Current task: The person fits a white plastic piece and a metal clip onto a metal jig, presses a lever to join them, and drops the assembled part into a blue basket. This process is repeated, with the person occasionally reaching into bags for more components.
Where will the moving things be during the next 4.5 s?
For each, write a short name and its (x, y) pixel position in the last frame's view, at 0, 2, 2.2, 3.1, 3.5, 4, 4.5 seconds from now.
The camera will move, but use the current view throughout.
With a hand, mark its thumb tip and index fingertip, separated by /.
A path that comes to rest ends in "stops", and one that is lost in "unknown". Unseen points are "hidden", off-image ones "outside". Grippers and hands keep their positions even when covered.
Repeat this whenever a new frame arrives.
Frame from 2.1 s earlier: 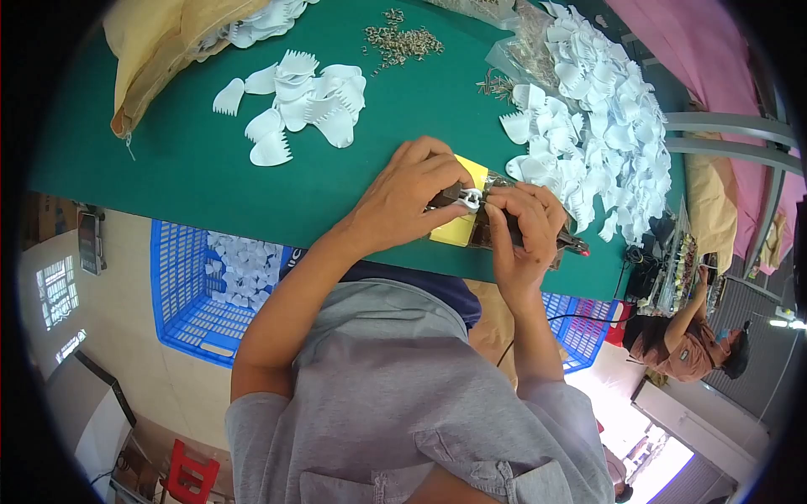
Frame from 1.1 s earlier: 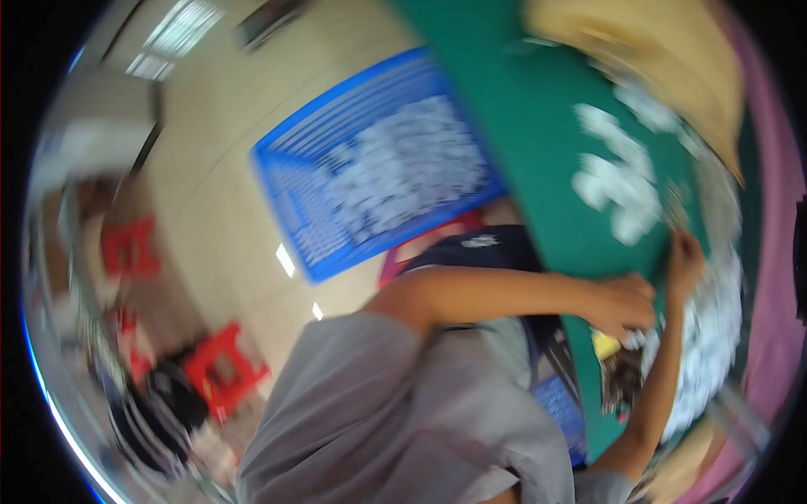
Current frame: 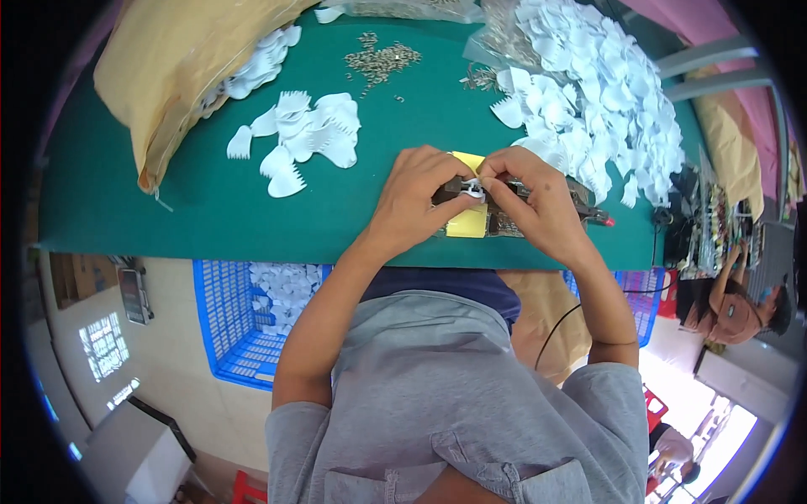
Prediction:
red-tipped press lever: (600, 218) (621, 225) (634, 218) (609, 229) (608, 227) (606, 224) (603, 220)
white plastic claw clip: (473, 190) (457, 194) (461, 194) (322, 289) hidden hidden hidden
left hand: (469, 202)/(465, 180) (458, 205)/(457, 187) (465, 205)/(457, 188) (353, 285)/(335, 254) (340, 179)/(340, 152) (452, 248)/(479, 233) (447, 207)/(451, 150)
right hand: (491, 180)/(491, 174) (636, 205)/(621, 209) (657, 197)/(635, 191) (635, 212)/(622, 212) (536, 142)/(535, 120) (509, 122)/(493, 99) (476, 185)/(469, 170)

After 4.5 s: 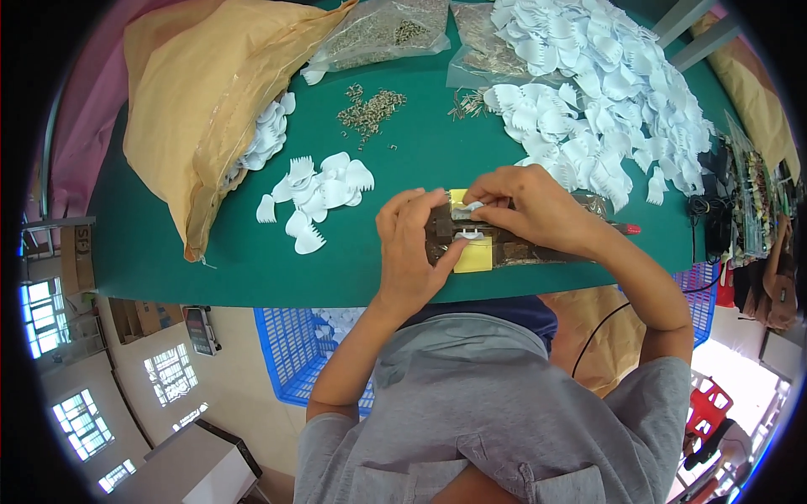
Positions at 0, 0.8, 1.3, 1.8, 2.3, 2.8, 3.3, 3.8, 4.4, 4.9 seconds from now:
white plastic clip half: (470, 205) (464, 223) (466, 220) (475, 221) (477, 219) (474, 219) (469, 219) (472, 219) (464, 193) (464, 220)
left hand: (458, 241)/(442, 192) (462, 244)/(457, 187) (467, 245)/(460, 196) (470, 242)/(465, 218) (474, 239)/(467, 215) (476, 241)/(466, 217) (476, 240)/(464, 217) (473, 240)/(466, 218) (470, 240)/(455, 193) (471, 238)/(438, 170)
right hand: (478, 218)/(471, 204) (480, 229)/(477, 220) (480, 244)/(484, 232) (426, 153)/(425, 149) (403, 143)/(407, 139) (493, 218)/(493, 215) (485, 222)/(488, 216) (488, 231)/(493, 220) (484, 191)/(486, 185) (483, 217)/(481, 210)

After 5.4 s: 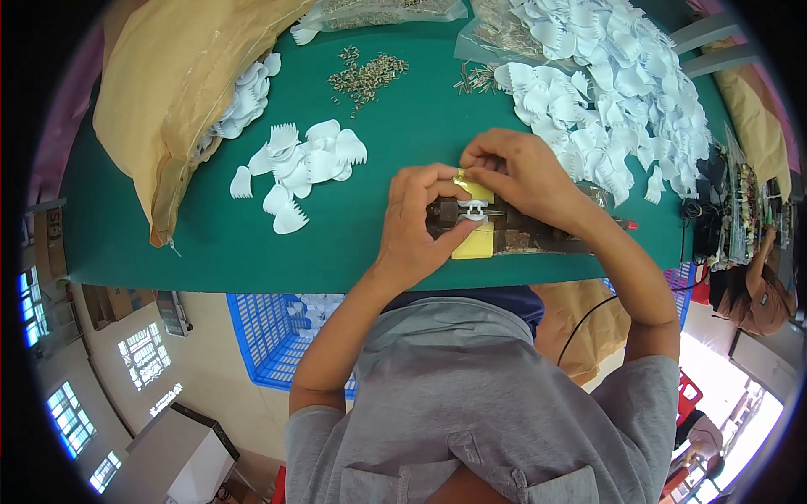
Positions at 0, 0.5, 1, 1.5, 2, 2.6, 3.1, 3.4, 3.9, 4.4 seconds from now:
left hand: (468, 222)/(450, 167) (466, 222)/(449, 181) (469, 222)/(456, 189) (470, 223)/(452, 182) (465, 221)/(450, 179) (468, 221)/(454, 178) (471, 221)/(466, 204) stops
right hand: (471, 171)/(471, 167) (466, 173)/(459, 165) (481, 130)/(472, 121) (491, 193)/(492, 187) (485, 211)/(487, 205) (479, 208)/(487, 190) (586, 161)/(584, 154) (506, 106)/(504, 101) (496, 104)/(501, 101) (501, 214)/(510, 209)

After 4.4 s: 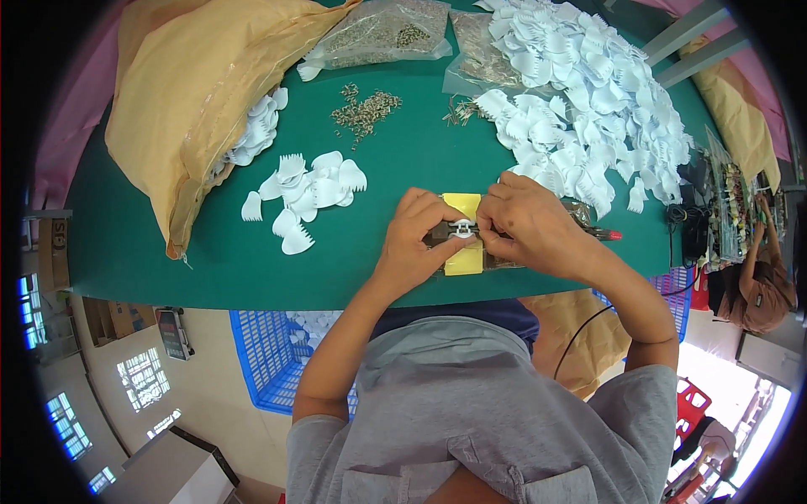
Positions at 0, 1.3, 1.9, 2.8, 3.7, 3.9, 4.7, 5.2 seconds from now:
white plastic clip half: hidden hidden hidden (393, 198) (453, 233) (465, 240) stops
white plastic clip half: hidden hidden hidden (505, 91) (459, 214) (467, 212) (456, 227) (463, 230)
left hand: (465, 240)/(459, 222) (457, 241)/(456, 227) (315, 330)/(294, 311) (391, 207)/(393, 193) (456, 261)/(459, 240) (450, 247)/(462, 212) (451, 247)/(450, 184) (457, 252)/(462, 219)
right hand: (488, 234)/(496, 229) (629, 195)/(598, 187) (644, 205)/(633, 199) (493, 98)/(499, 87) (473, 221)/(461, 207) (474, 220)/(465, 202) (475, 232)/(472, 224) (477, 128)/(475, 122)

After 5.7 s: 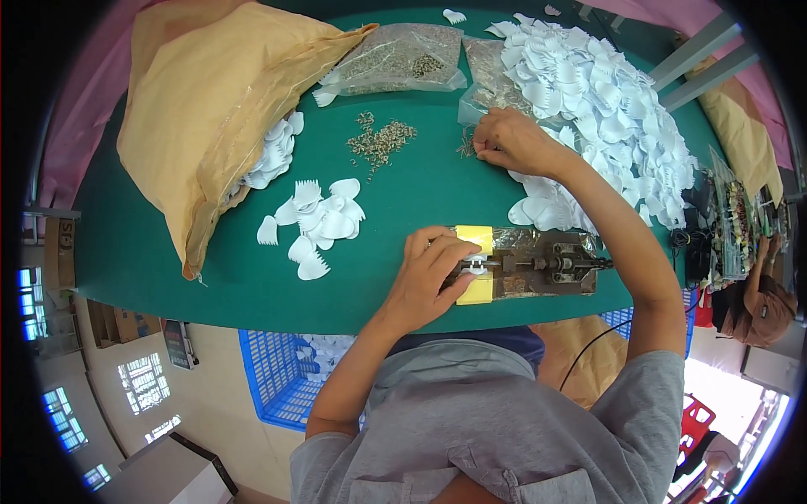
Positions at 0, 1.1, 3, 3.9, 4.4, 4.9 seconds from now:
right hand: (482, 156)/(485, 150) (493, 269)/(495, 262) (490, 258)/(490, 251) (485, 268)/(492, 255) (625, 252)/(618, 254) (622, 253)/(616, 255)

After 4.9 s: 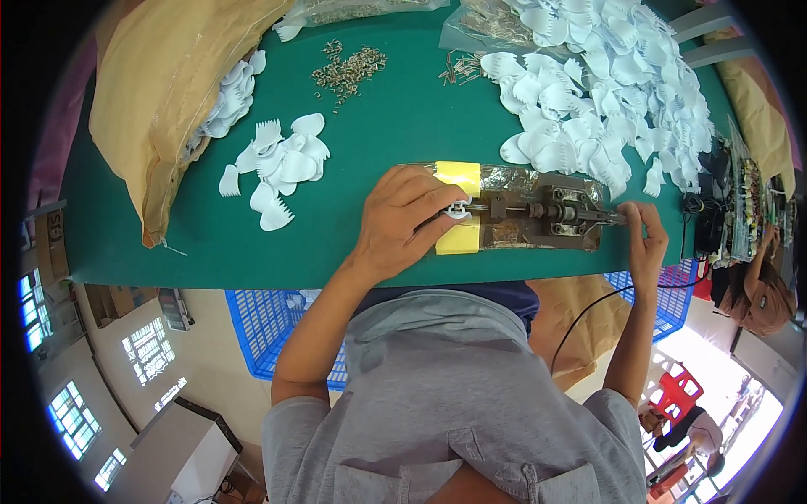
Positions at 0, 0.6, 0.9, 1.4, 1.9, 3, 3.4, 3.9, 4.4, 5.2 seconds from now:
red-tipped press lever: (618, 218) (642, 224) (639, 220) (629, 222) (611, 188) hidden hidden (622, 218) stops
white plastic clip half: (458, 215) (459, 212) (456, 209) (452, 197) (408, 242) hidden hidden hidden hidden hidden
white plastic clip half: (459, 203) (459, 202) (456, 199) (453, 188) (402, 229) hidden hidden hidden hidden hidden
white plastic clip half: hidden hidden hidden hidden hidden (310, 227) (413, 227) (462, 224) (454, 211) (453, 213)
white plastic clip half: hidden hidden hidden hidden hidden (556, 163) (544, 152) (464, 188) (452, 178) (451, 197)
left hand: (452, 218)/(458, 199) (457, 215)/(458, 198) (458, 215)/(455, 197) (452, 202)/(451, 187) (419, 247)/(405, 232) (311, 234)/(308, 220) (399, 239)/(406, 217) (440, 265)/(471, 238) (431, 219)/(450, 192) (442, 219)/(447, 164)
right hand: (630, 207)/(623, 208) (707, 200)/(684, 208) (690, 183)/(665, 195) (662, 156)/(642, 184) (657, 165)/(649, 178) (557, 176)/(545, 158) (553, 167)/(548, 145) (474, 201)/(469, 184) (470, 194)/(463, 177) (472, 222)/(470, 210)

